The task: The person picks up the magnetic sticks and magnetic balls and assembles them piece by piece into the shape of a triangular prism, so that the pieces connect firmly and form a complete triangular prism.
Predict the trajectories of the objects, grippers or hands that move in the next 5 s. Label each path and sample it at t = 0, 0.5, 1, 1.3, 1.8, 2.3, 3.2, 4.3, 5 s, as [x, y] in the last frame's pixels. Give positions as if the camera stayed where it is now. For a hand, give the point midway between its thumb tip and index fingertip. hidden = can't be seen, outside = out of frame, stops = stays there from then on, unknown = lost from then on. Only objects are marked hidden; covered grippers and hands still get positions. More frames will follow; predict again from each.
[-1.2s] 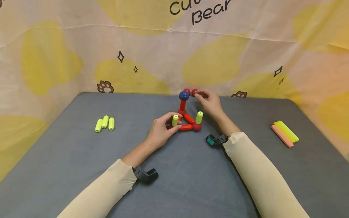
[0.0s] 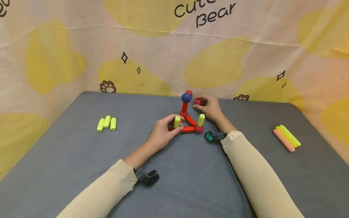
red magnetic ball: [198, 102] [211, 92] [202, 111] stops
red magnetic ball: [189, 93] [189, 93] [189, 93] [189, 93] [189, 93] [190, 94] [192, 97] [178, 108] [177, 113]
right hand: [192, 102] [207, 91] [199, 112] [200, 103] [197, 99] [186, 97] [188, 97] [176, 108] [177, 108]

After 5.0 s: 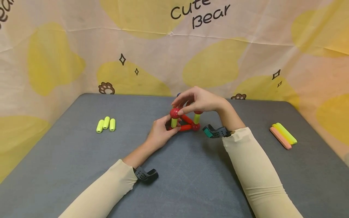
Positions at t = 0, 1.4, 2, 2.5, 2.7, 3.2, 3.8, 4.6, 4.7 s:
long peach magnetic stick: [280, 138] [280, 138] [266, 134] [241, 137] [217, 139] [186, 126] [184, 124] stops
right hand: [175, 109] [244, 125] [261, 130] [236, 132] [214, 136] [182, 122] [179, 121] [185, 126] [185, 127]

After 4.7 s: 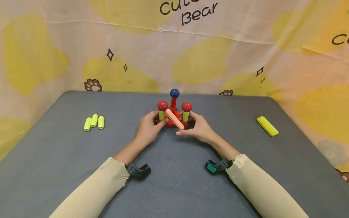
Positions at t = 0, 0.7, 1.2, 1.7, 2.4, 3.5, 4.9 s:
blue magnetic ball: [174, 93] [176, 94] [177, 94] [177, 94] [171, 94] [167, 97] [162, 104]
red magnetic ball: [187, 107] [189, 108] [189, 108] [189, 108] [191, 102] [189, 95] [171, 90]
red magnetic ball: [162, 106] [162, 106] [162, 107] [163, 107] [170, 110] [182, 111] [186, 103]
long peach magnetic stick: [174, 119] [175, 116] [175, 116] [175, 116] [181, 115] hidden [177, 105]
left hand: [164, 117] [165, 118] [165, 119] [165, 119] [171, 125] [168, 119] [162, 116]
right hand: [176, 123] [178, 120] [179, 121] [179, 121] [184, 116] stops

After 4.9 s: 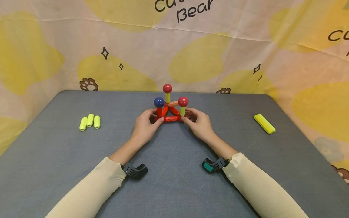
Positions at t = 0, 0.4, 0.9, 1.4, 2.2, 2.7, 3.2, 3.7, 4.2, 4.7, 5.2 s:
long yellow magnetic stick: [264, 124] [264, 124] [264, 124] [252, 118] [244, 120] [235, 121] [217, 120] [197, 121] [176, 115] [173, 114] [171, 114]
long lime green magnetic stick: [267, 122] [267, 122] [267, 122] [254, 115] [245, 112] [251, 115] stops
right hand: [179, 114] [186, 113] [228, 111] [249, 113] [238, 117] [227, 120] [209, 117] [189, 118] [169, 113] [165, 112] [172, 109]

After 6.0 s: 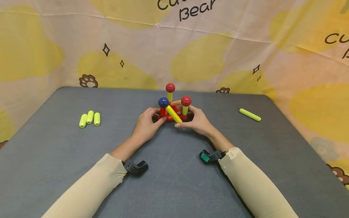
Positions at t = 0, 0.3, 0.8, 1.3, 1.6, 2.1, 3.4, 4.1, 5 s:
triangular magnetic frame with upright sticks: [172, 115] [173, 115] [174, 114] [174, 115] [174, 115] [177, 115] [178, 115] [178, 120] [178, 120]
blue magnetic ball: [164, 102] [162, 102] [163, 102] [163, 102] [163, 102] [181, 106] [181, 106] [188, 111] [189, 111]
red magnetic ball: [170, 88] [172, 88] [173, 88] [172, 89] [171, 88] [167, 92] [166, 92] [164, 104] [164, 105]
red magnetic ball: [186, 101] [186, 103] [188, 101] [188, 102] [188, 102] [190, 92] [190, 92] [183, 93] [183, 94]
long yellow magnetic stick: [174, 114] [174, 111] [175, 110] [175, 110] [175, 110] hidden hidden [181, 110] [182, 111]
long lime green magnetic stick: [250, 114] [250, 114] [250, 114] [250, 114] [250, 114] [250, 114] [227, 109] [223, 109] [217, 108]
left hand: [162, 115] [162, 115] [162, 115] [162, 114] [163, 115] [171, 124] [166, 103] [165, 117] [166, 117]
right hand: [175, 118] [176, 115] [177, 115] [177, 115] [179, 113] [196, 106] [221, 107] [219, 108] [212, 105]

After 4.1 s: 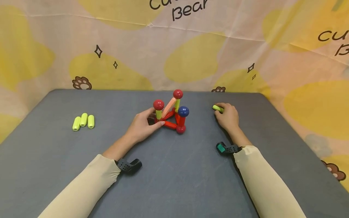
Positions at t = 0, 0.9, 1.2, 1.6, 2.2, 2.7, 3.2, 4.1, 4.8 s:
red magnetic ball: [159, 105] [159, 106] [159, 106] [159, 106] [159, 106] [162, 108] stops
long lime green magnetic stick: [219, 109] [213, 108] [213, 108] [213, 108] [211, 101] [198, 95] [181, 98] [178, 118] [179, 121]
left hand: [160, 118] [161, 118] [161, 118] [161, 119] [161, 118] [162, 120] [164, 122] stops
right hand: [215, 107] [208, 105] [208, 105] [208, 105] [206, 100] [193, 93] [175, 97] [170, 115] [178, 106]

